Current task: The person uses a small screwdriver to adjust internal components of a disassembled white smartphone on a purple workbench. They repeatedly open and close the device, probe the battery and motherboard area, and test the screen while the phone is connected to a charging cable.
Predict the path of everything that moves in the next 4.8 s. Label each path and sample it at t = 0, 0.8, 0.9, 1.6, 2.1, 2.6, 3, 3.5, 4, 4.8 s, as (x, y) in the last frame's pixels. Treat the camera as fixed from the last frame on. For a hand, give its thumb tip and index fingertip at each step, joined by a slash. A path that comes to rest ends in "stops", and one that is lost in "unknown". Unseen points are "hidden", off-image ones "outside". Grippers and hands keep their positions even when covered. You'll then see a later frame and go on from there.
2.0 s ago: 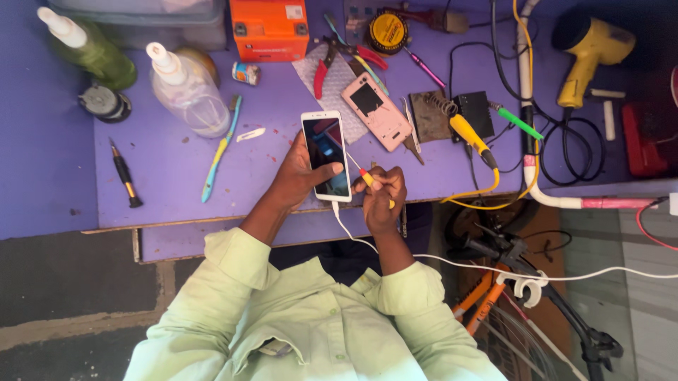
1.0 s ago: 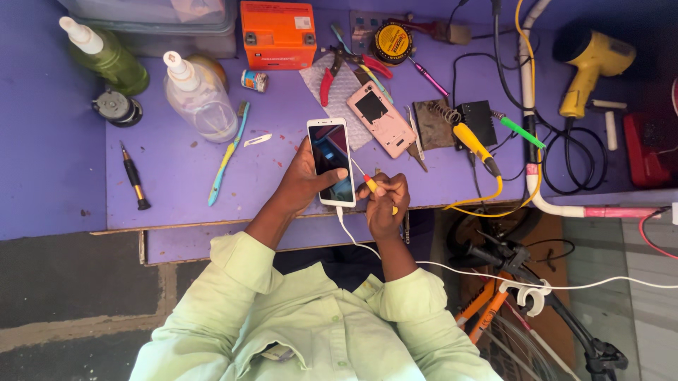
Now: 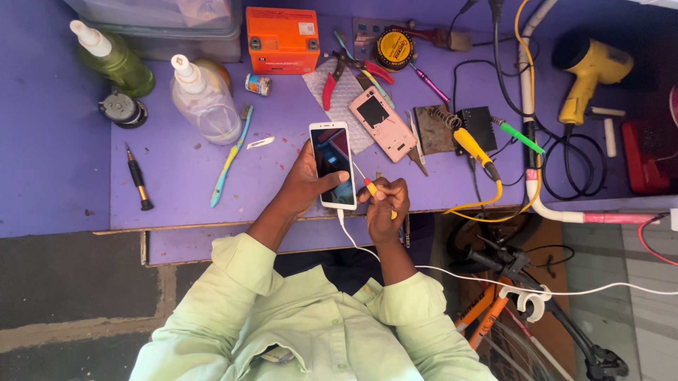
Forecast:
white smartphone: (334, 165) (333, 163) (332, 163) (332, 163) (331, 162) (330, 161) (333, 163) (345, 162) (360, 176) (361, 186)
red and yellow screwdriver: (372, 188) (370, 186) (371, 187) (372, 187) (371, 187) (368, 188) (392, 186) (383, 183) (392, 196) (396, 220)
left hand: (346, 177)/(336, 137) (346, 175)/(335, 135) (346, 176)/(335, 137) (344, 173)/(333, 134) (344, 173)/(331, 133) (343, 173)/(333, 135) (345, 175)/(334, 132) (344, 168)/(341, 135) (355, 183)/(354, 150) (360, 191)/(356, 158)
right hand: (380, 193)/(384, 191) (380, 190)/(383, 190) (379, 192)/(383, 191) (378, 190)/(383, 190) (378, 190)/(382, 188) (375, 192)/(379, 190) (399, 190)/(400, 184) (363, 183)/(378, 170) (372, 192)/(387, 182) (371, 214)/(389, 201)

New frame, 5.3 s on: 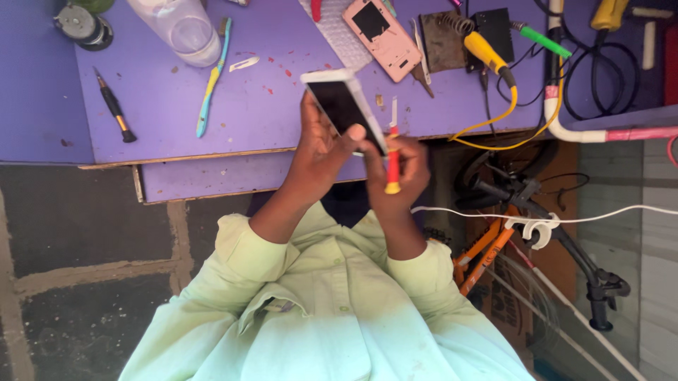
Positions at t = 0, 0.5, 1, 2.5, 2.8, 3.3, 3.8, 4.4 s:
white smartphone: (345, 112) (308, 108) (313, 98) (311, 85) (316, 91) stops
red and yellow screwdriver: (393, 153) (417, 148) (419, 140) (396, 58) (399, 57) (402, 51) (406, 56) (356, 137)
left hand: (358, 129)/(325, 73) (260, 95)/(318, 64) (264, 88)/(331, 68) (283, 68)/(303, 61) (290, 77)/(305, 70) (288, 93)/(272, 66) (287, 101)/(267, 71) (323, 110)/(325, 100)
right hand: (361, 145)/(388, 138) (410, 152)/(420, 133) (414, 138)/(421, 123) (393, 66)/(395, 58) (394, 62)/(397, 56) (399, 57)/(402, 47) (395, 55)/(406, 48) (343, 110)/(356, 117)

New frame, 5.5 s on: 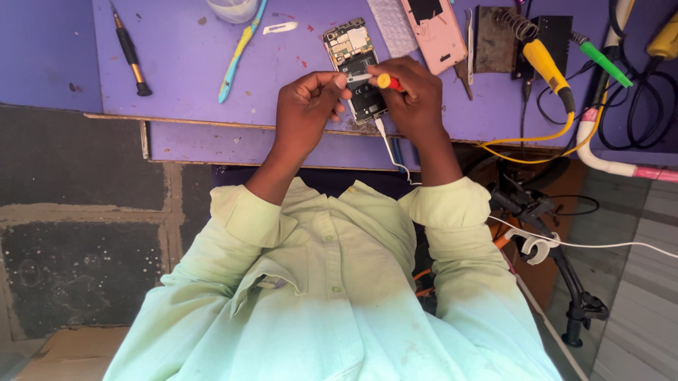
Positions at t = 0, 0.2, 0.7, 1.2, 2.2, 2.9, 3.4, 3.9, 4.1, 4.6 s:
red and yellow screwdriver: (395, 85) (391, 62) (379, 52) (377, 52) (381, 51) (375, 55) (474, 68) (486, 90) (490, 91) (488, 96)
small metal bracket: (359, 77) (361, 50) (348, 50) (347, 52) (351, 52) (354, 52) (354, 52) (354, 52) hidden hidden
left hand: (342, 78)/(349, 79) (318, 66)/(314, 50) (321, 69)/(319, 54) (330, 74)/(328, 56) (335, 84)/(336, 57) (341, 80)/(337, 59) (343, 76)/(338, 57) (354, 71)/(346, 63) (394, 59)/(391, 52) (434, 51)/(436, 49)
right hand: (379, 80)/(372, 64) (384, 59)/(372, 44) (373, 55)/(359, 37) (373, 57)/(358, 39) (376, 53)/(365, 34) (378, 58)/(368, 44) (466, 64)/(452, 54) (477, 83)/(489, 71) (488, 85)/(487, 71) (486, 91)/(486, 74)

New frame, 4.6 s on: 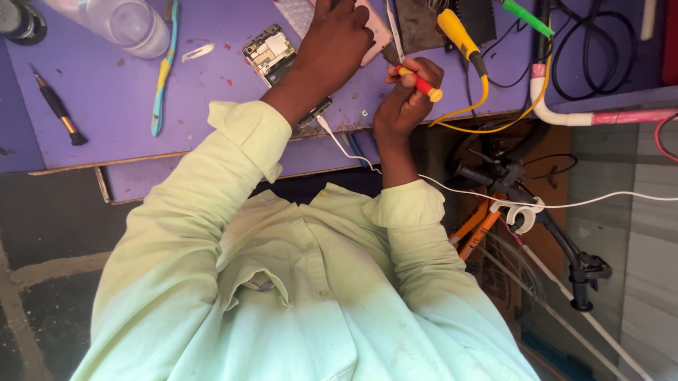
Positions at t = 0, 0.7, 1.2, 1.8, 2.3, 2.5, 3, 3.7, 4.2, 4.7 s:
red and yellow screwdriver: (415, 80) (415, 81) (394, 72) (310, 56) (316, 53) (317, 53) (306, 58) (301, 52) (278, 43) (264, 39)
left hand: (359, 47)/(362, 44) (368, 43)/(375, 28) (276, 65)/(271, 59) (272, 78)/(264, 72) (263, 72)/(263, 61) (269, 77)/(268, 68) (273, 81)/(266, 74) (275, 79)/(265, 78) (260, 75)/(260, 62) (250, 74)/(259, 64)
right hand: (409, 77)/(409, 59) (408, 81)/(413, 60) (382, 72)/(408, 55) (301, 59)/(341, 29) (305, 57)/(347, 27) (305, 57)/(347, 26) (292, 63)/(329, 31) (288, 61)/(320, 22) (280, 51)/(287, 14) (262, 48)/(267, 6)

